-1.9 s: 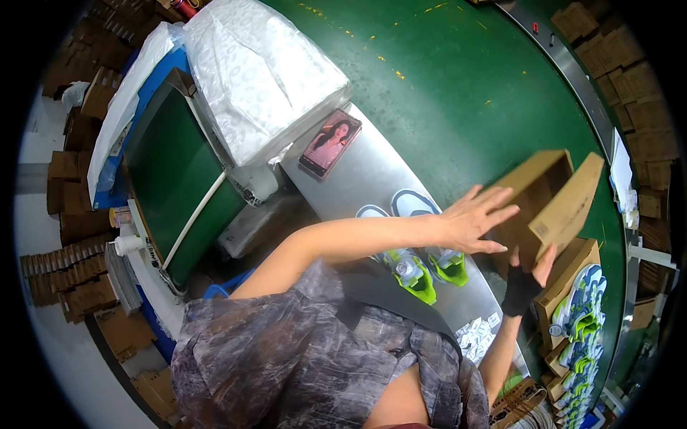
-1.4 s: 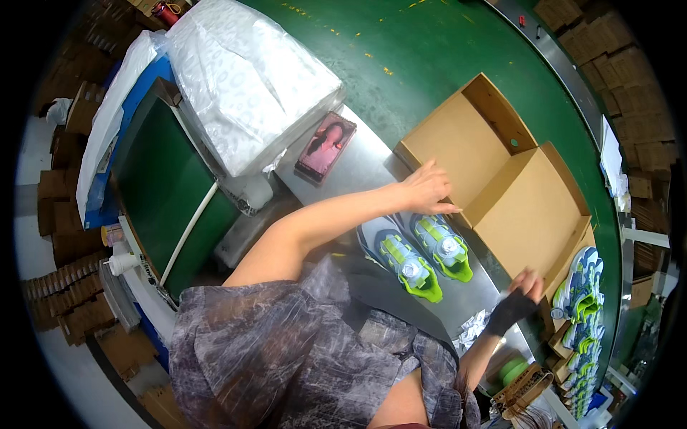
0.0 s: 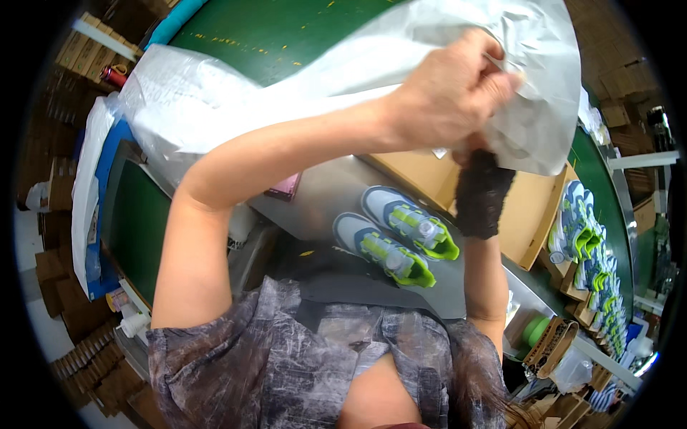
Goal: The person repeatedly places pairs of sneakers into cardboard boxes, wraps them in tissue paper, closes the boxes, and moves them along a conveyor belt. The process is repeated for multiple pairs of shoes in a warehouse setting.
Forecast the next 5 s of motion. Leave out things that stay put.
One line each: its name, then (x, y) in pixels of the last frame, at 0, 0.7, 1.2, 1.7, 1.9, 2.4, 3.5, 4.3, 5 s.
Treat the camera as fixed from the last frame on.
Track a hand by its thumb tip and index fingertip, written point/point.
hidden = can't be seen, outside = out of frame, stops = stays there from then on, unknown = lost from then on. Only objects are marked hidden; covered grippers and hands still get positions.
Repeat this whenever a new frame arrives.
brown cardboard shoebox: (505, 198) (505, 198) (505, 198) (505, 198) (505, 198) (505, 198) (505, 198) (505, 198) (461, 144)
blue and lime sneaker: (383, 251) (383, 251) (383, 251) (385, 177) (509, 116) (461, 118) hidden hidden hidden
blue and lime sneaker: (410, 222) (410, 222) (410, 222) (410, 222) (410, 222) (410, 222) (410, 222) (341, 123) (436, 129)
white patterned tissue sheet: (429, 75) (464, 157) (443, 146) (455, 132) (441, 117) (428, 111) (439, 116) (449, 114) (449, 114)
left hand: (512, 86)/(494, 66) (356, 90)/(330, 51) (332, 65)/(327, 67) (323, 45)/(327, 43) (317, 39)/(320, 38) (318, 39)/(314, 42) (406, 150)/(416, 120) (321, 127)/(335, 110) (419, 85)/(413, 74)
right hand: (479, 147)/(488, 127) (560, 284)/(556, 283) (512, 290)/(522, 292) (422, 215)/(428, 201) (523, 167)/(514, 159) (469, 146)/(466, 148) (456, 220)/(469, 208) (385, 213)/(388, 197) (448, 214)/(463, 208)

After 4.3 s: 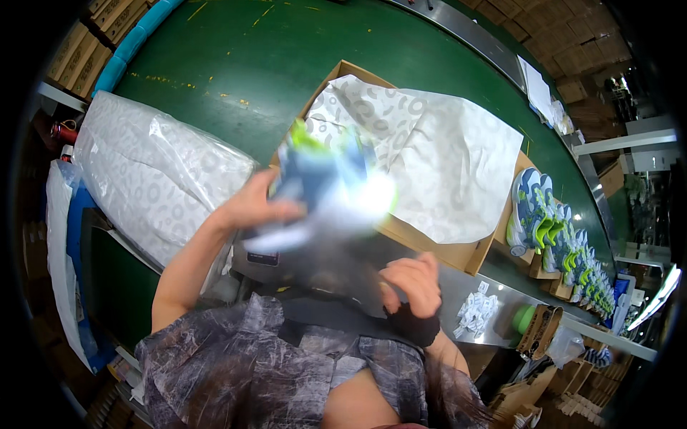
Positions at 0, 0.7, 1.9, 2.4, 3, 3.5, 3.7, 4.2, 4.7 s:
brown cardboard shoebox: (413, 182) (439, 178) (433, 160) (131, 216) (191, 420) (191, 420) (191, 420) hidden hidden
brown cardboard shoebox: (515, 209) (515, 209) (515, 209) (515, 209) (515, 209) (511, 210) (498, 213) (480, 214) (493, 205)
blue and lime sneaker: (322, 193) (410, 164) hidden hidden hidden hidden hidden hidden hidden
blue and lime sneaker: (525, 211) (525, 211) (525, 211) (525, 211) (414, 258) (368, 299) stops
blue and lime sneaker: (544, 209) (544, 209) (544, 209) (544, 209) (449, 233) (385, 265) stops
left hand: (306, 208)/(311, 176) (389, 120)/(381, 106) (371, 142)/(382, 157) (111, 280)/(120, 249) (360, 257)/(348, 225) (424, 259)/(401, 252) (448, 266)/(446, 227) (447, 233)/(439, 205) (461, 232)/(466, 193)
right hand: (381, 280)/(384, 270) (429, 246)/(442, 236) (441, 250)/(444, 219) (514, 237)/(532, 219) (444, 294)/(452, 287) (481, 241)/(498, 217) (478, 249)/(505, 230) (455, 259)/(487, 244) (487, 264)/(507, 253)

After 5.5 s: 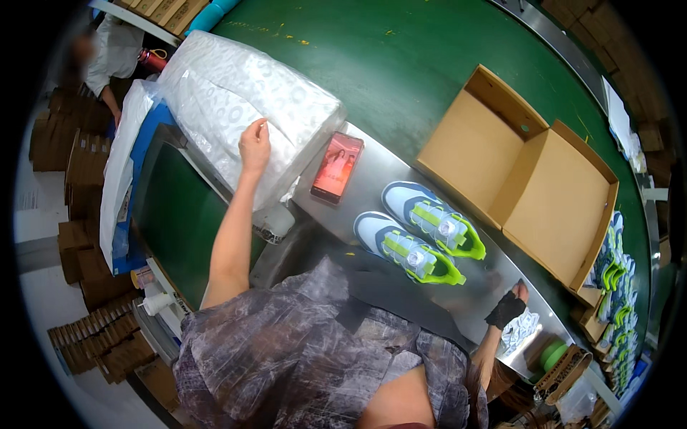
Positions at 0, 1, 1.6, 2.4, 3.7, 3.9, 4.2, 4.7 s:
brown cardboard shoebox: (517, 180) (517, 180) (517, 180) (517, 180) (517, 180) (517, 180) (517, 180) (511, 147)
blue and lime sneaker: (433, 220) (433, 220) (433, 220) (433, 220) (433, 220) (433, 220) (453, 229) (479, 121)
white patterned tissue sheet: (252, 113) (395, 69) (549, 157) (550, 172) (536, 138) (520, 144) (543, 132) (543, 132)
left hand: (271, 129)/(266, 122) (382, 33)/(400, 45) (486, 180)/(496, 155) (419, 96)/(416, 95) (484, 150)/(485, 132) (458, 172)/(464, 147) (455, 219)/(469, 186) (481, 104)/(477, 113)
right hand: (519, 284)/(524, 279) (446, 325)/(493, 283) (618, 306)/(616, 321) (584, 250)/(603, 239) (512, 202)/(529, 187) (527, 225)/(537, 214) (485, 252)/(487, 248) (501, 227)/(498, 230)

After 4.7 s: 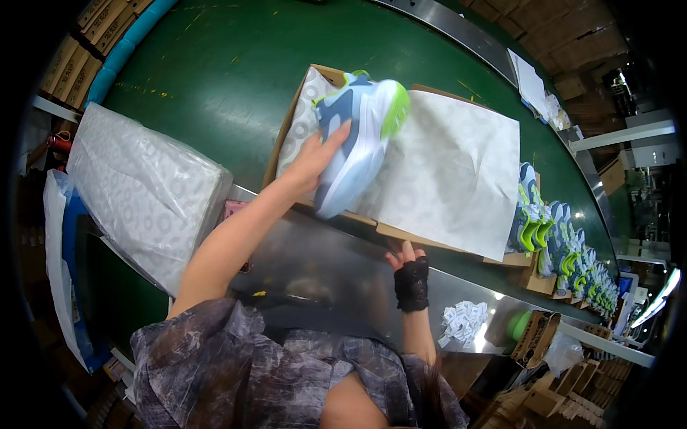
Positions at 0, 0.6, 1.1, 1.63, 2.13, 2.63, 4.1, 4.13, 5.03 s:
brown cardboard shoebox: (392, 166) (357, 144) (363, 152) (217, 152) (125, 312) (125, 312) hidden hidden hidden
blue and lime sneaker: hidden (503, 200) (503, 200) (503, 200) (507, 200) (354, 317) stops
blue and lime sneaker: hidden (527, 196) (527, 196) (527, 196) (532, 199) (360, 277) (372, 278) stops
white patterned tissue sheet: hidden hidden hidden hidden hidden hidden (147, 211) (147, 211) (290, 215)
left hand: (347, 132)/(350, 138) (311, 131)/(311, 136) (325, 131)/(332, 142) (139, 199)/(150, 178) (142, 279)/(143, 267) (420, 277)/(402, 272) (165, 220)/(163, 216) (163, 220)/(160, 218) (370, 195)/(353, 177)
right hand: (405, 244)/(403, 246) (391, 230)/(387, 206) (405, 238)/(397, 206) (468, 251)/(489, 232) (504, 233)/(518, 216) (396, 318)/(394, 304) (486, 298)/(489, 289) (492, 292)/(495, 282) (343, 272)/(405, 170)

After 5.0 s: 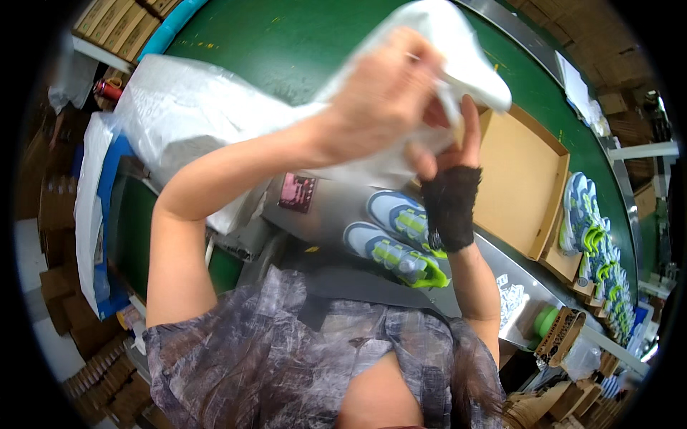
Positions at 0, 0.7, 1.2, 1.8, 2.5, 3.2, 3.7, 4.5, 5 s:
brown cardboard shoebox: (505, 177) (505, 177) (505, 177) (505, 177) (505, 177) (505, 177) (505, 177) (505, 177) (477, 131)
blue and lime sneaker: (395, 255) (395, 255) (395, 255) (395, 255) (482, 132) hidden hidden hidden hidden
blue and lime sneaker: (406, 220) (406, 220) (406, 220) (406, 220) (406, 220) (406, 220) (422, 215) (394, 78) (452, 131)
white patterned tissue sheet: (376, 102) (462, 154) (447, 152) (454, 148) (459, 134) (459, 133) (439, 112) (434, 109) (477, 137)
left hand: (444, 73)/(430, 72) (375, 114)/(384, 111) (333, 79)/(305, 48) (331, 71)/(329, 78) (339, 57)/(339, 56) (426, 156)/(434, 126) (396, 145)/(396, 116) (398, 62)/(398, 78) (455, 145)/(452, 157)
right hand: (414, 150)/(461, 100) (588, 270)/(593, 276) (564, 248)/(592, 252) (479, 270)/(494, 259) (485, 155)/(482, 159) (473, 192)/(492, 176) (440, 249)/(457, 231) (447, 209)/(465, 178) (487, 208)/(484, 205)

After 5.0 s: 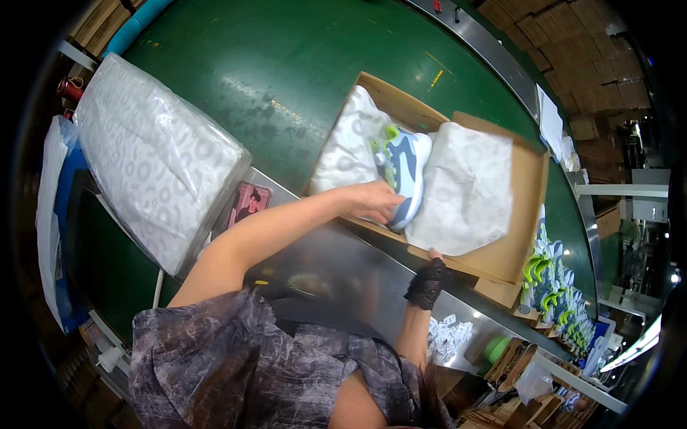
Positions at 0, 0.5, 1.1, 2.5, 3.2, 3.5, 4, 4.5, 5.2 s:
brown cardboard shoebox: (429, 177) (392, 170) (238, 160) (198, 412) hidden hidden hidden hidden hidden
brown cardboard shoebox: (502, 284) (502, 284) (502, 284) (499, 261) (479, 225) (451, 210) (444, 199) stops
white patterned tissue sheet: hidden hidden hidden hidden hidden hidden (165, 191) (164, 181) (414, 230)
left hand: (404, 191)/(400, 201) (355, 149)/(346, 153) (159, 196)/(171, 172) (434, 297)/(440, 262) (463, 283)/(479, 265) (361, 216)/(349, 195) (250, 209)/(251, 199) (178, 192)/(173, 193) (546, 255)/(538, 226)
right hand: (432, 253)/(429, 247) (397, 252)/(396, 221) (464, 281)/(489, 269) (448, 281)/(477, 264) (466, 303)/(491, 282) (489, 303)/(495, 291) (430, 323)/(434, 317) (438, 247)/(455, 225) (470, 236)/(481, 216)

